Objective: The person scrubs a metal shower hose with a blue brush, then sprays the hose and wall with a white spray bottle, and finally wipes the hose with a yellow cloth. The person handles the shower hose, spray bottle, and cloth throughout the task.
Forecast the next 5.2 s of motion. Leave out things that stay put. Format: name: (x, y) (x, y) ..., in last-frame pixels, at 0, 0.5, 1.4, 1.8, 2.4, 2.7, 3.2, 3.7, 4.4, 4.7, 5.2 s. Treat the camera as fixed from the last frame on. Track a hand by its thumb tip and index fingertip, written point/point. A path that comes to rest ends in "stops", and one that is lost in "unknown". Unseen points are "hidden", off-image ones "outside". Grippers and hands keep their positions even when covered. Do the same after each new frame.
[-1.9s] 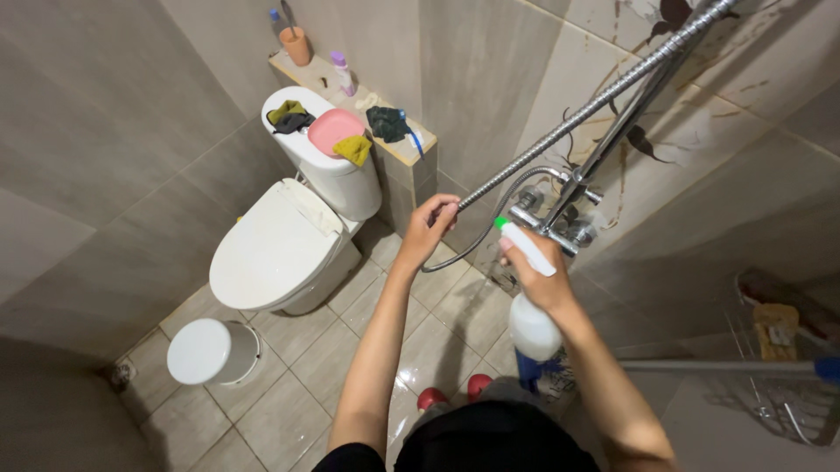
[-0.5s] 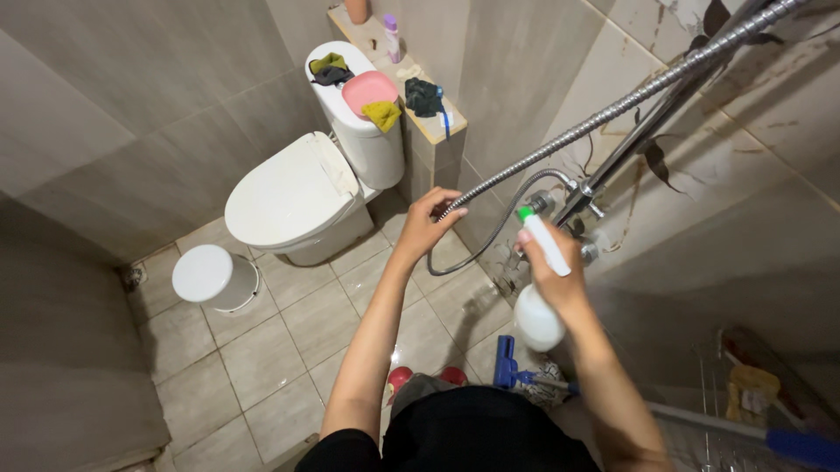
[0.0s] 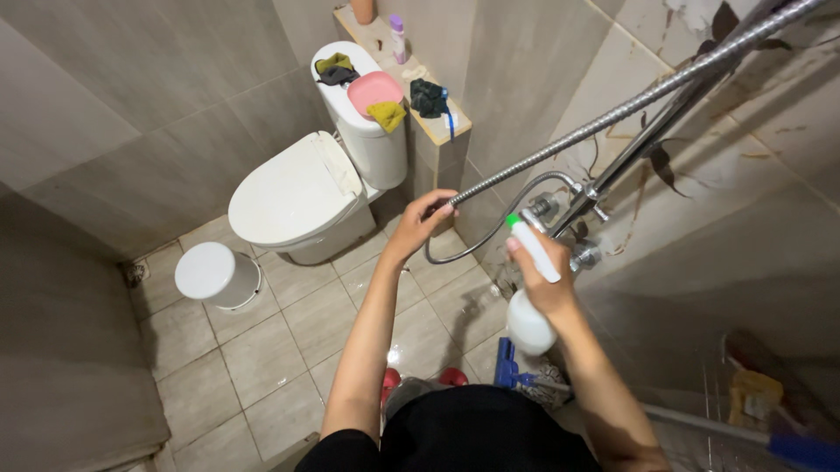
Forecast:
metal shower hose: (505, 173) (476, 173) (451, 167) (437, 173) (421, 168) (414, 169) (419, 181) (404, 177) (415, 193) (402, 179) (400, 187)
white spray bottle with green nozzle: (532, 296) (497, 289) (464, 265) (449, 277) (434, 268) (421, 275) (424, 284) (418, 287) (414, 294) (413, 286) (405, 291)
left hand: (451, 209)/(456, 198) (432, 200)/(430, 199) (419, 189)/(413, 177) (409, 194)/(407, 180) (394, 188)/(392, 176) (384, 179)/(392, 179) (394, 198)/(404, 191) (387, 196)/(388, 177) (385, 206)/(391, 207) (376, 201)/(372, 191) (355, 200)/(371, 203)
right hand: (513, 241)/(508, 239) (472, 237)/(475, 236) (460, 213)/(460, 217) (436, 223)/(439, 222) (424, 212)/(429, 216) (410, 216)/(412, 221) (412, 221)/(415, 227) (408, 225)/(413, 219) (392, 235)/(397, 238) (390, 233)/(397, 231) (377, 239)/(383, 244)

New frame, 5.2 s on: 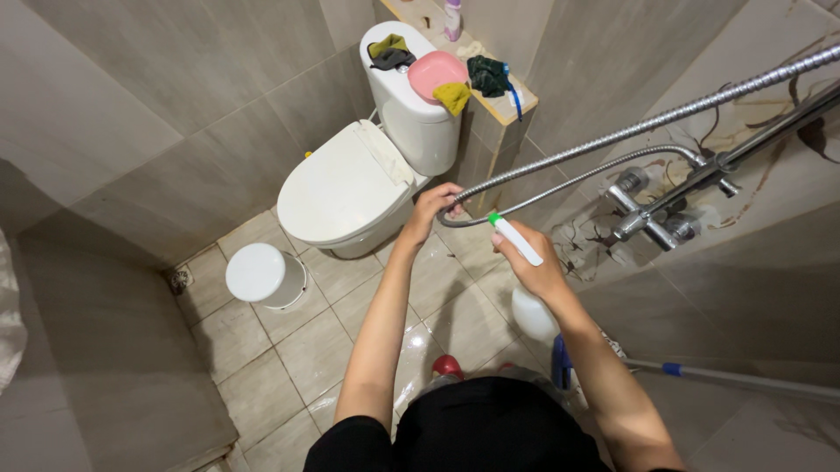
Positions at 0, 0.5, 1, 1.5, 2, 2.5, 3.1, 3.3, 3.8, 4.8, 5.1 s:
metal shower hose: (499, 180) (489, 174) (465, 156) (464, 146) (460, 138) (467, 136) (475, 187) (480, 209) (463, 166) (423, 113) (429, 118)
white spray bottle with green nozzle: (532, 292) (524, 296) (512, 303) (512, 306) (519, 314) (522, 310) (518, 304) (516, 306) (502, 300) (510, 305) (514, 301)
left hand: (452, 196)/(465, 198) (456, 210)/(462, 183) (436, 184)/(453, 191) (437, 191)/(453, 176) (437, 173)/(448, 160) (447, 178)/(456, 157) (452, 207)/(445, 208) (457, 227)/(451, 221) (439, 195)/(450, 201) (430, 173)/(424, 139) (427, 169)/(429, 137)
right hand: (497, 238)/(498, 242) (490, 240)/(488, 239) (471, 246)/(478, 256) (477, 249)/(483, 260) (480, 259)/(484, 266) (486, 256)/(490, 261) (482, 242)/(485, 252) (479, 247)/(486, 258) (469, 249)/(475, 250) (477, 252)/(482, 251) (491, 252)/(496, 258)

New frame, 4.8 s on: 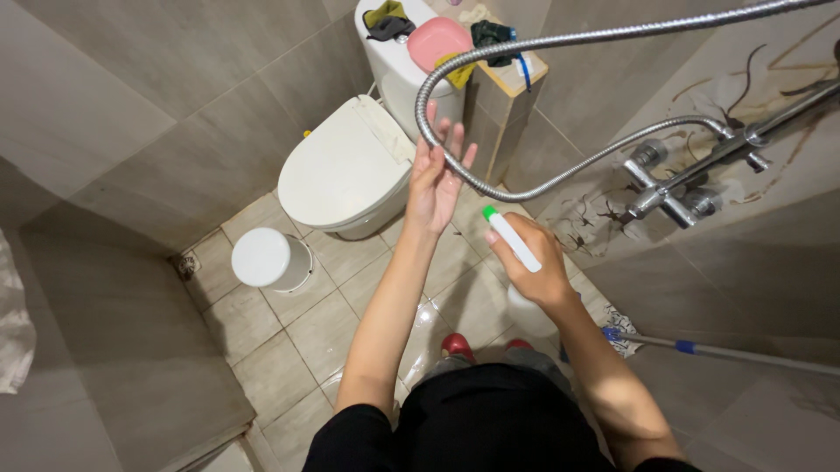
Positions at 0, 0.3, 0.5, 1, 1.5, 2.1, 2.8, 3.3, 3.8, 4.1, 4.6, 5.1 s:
metal shower hose: (428, 87) (434, 92) (444, 87) (450, 89) (459, 102) (478, 128) (504, 114) (513, 128) (520, 136) (520, 132) (540, 129) (551, 137)
white spray bottle with green nozzle: (528, 288) (531, 285) (541, 292) (542, 293) (548, 292) (591, 281) (628, 275) (645, 279) (648, 277) (649, 276) (660, 276) (662, 269)
left hand: (438, 152)/(429, 114) (435, 148)/(435, 113) (462, 161)/(445, 104) (469, 170)/(453, 100) (479, 165)/(462, 118) (491, 147)/(487, 115) (518, 142)/(508, 108) (538, 139)/(536, 116) (547, 141)/(538, 123) (544, 140)/(542, 125) (570, 151)/(542, 106) (551, 131)/(587, 129)
right hand: (491, 235)/(497, 233) (506, 235)/(512, 241) (509, 237)/(516, 243) (516, 236)/(519, 242) (522, 238)/(528, 240) (559, 226)/(561, 227) (590, 220)/(589, 224) (600, 218)/(598, 222) (610, 215)/(607, 220) (611, 215)/(607, 218) (619, 212)/(616, 220) (632, 204)/(628, 217)

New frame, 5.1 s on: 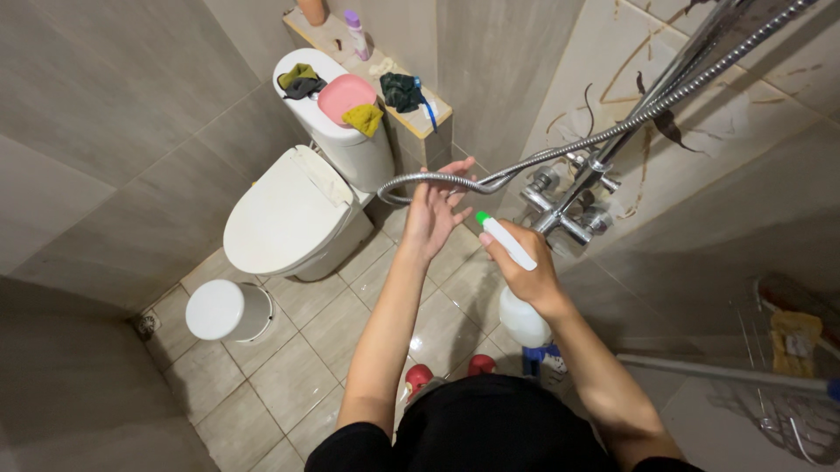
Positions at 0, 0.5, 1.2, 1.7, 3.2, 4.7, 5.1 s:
metal shower hose: (427, 177) (439, 185) (438, 169) (448, 172) (478, 173) (492, 160) (490, 162)
white spray bottle with green nozzle: (521, 294) (522, 293) (527, 293) (531, 292) (545, 286) (562, 276) (561, 272)
left hand: (424, 172)/(459, 166) (440, 190)/(463, 165) (425, 167)/(445, 149) (452, 173)/(459, 156) (465, 180)/(464, 178) (479, 170)/(469, 146) (473, 169)/(481, 154)
right hand: (486, 237)/(490, 247) (487, 235)/(491, 246) (495, 233)/(495, 237) (505, 229)/(500, 228) (518, 223)/(515, 224) (534, 212)/(529, 214) (537, 209)/(534, 208)

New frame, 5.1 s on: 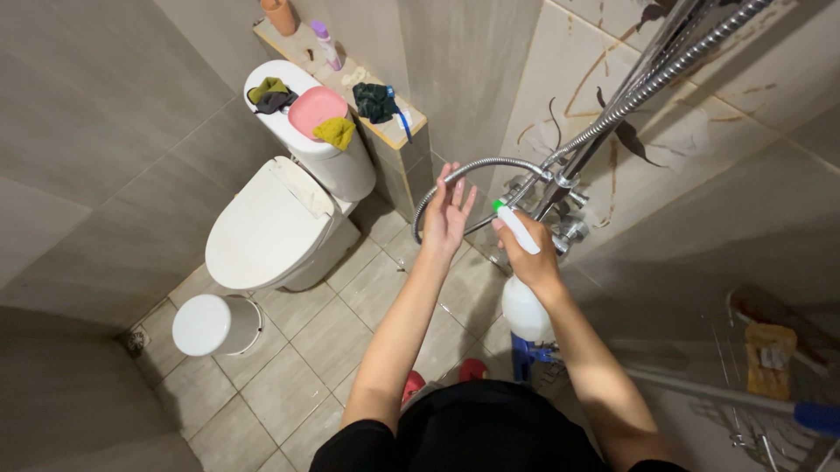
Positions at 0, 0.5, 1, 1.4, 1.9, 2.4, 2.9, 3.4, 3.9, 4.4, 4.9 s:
metal shower hose: (457, 172) (465, 170) (477, 175) (477, 170) (480, 174) (484, 168) (486, 169) (493, 173) stops
white spray bottle with green nozzle: (524, 286) (535, 286) (536, 282) (539, 281) (539, 281) (536, 278) (535, 270) (538, 266) (550, 268) stops
left hand: (439, 180)/(447, 163) (449, 176)/(460, 161) (447, 180)/(461, 176) (471, 171)/(474, 156) (466, 171)/(471, 172) (478, 167)/(485, 159) (487, 164)/(497, 161) (502, 170)/(512, 168) (498, 169)/(508, 170) (508, 170)/(508, 167) (505, 172)/(505, 170)
right hand: (498, 222)/(496, 221) (501, 223)/(500, 222) (506, 222)/(505, 215) (509, 219)/(507, 214) (509, 210)/(509, 218) (512, 213)/(510, 212) (515, 205)/(512, 203) (525, 198)/(523, 205) (535, 199)/(534, 205) stops

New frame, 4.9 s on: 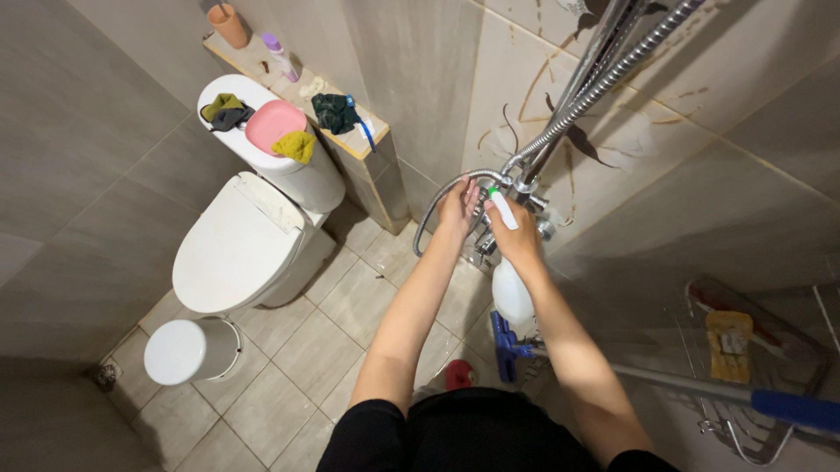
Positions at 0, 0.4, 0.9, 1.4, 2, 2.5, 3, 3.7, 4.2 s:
metal shower hose: (459, 178) (456, 177) (464, 183) (469, 179) (452, 189) (437, 192) stops
white spray bottle with green nozzle: (511, 267) (512, 268) (513, 269) (517, 267) (493, 275) (462, 288) (469, 281) (468, 284) (472, 273)
left hand: (465, 179)/(466, 176) (461, 182)/(442, 170) (476, 188)/(465, 170) (476, 180)/(472, 180) (444, 200)/(446, 192) (436, 201)/(430, 194) (427, 193)/(436, 203) (426, 199)/(426, 201) (421, 197)/(428, 210)
right hand: (490, 204)/(490, 206) (493, 206)/(493, 212) (489, 208)/(489, 211) (493, 208)/(494, 208) (465, 211)/(466, 213) (440, 228)/(440, 236) (452, 225)/(453, 230) (454, 226)/(451, 229) (459, 214)/(461, 219)

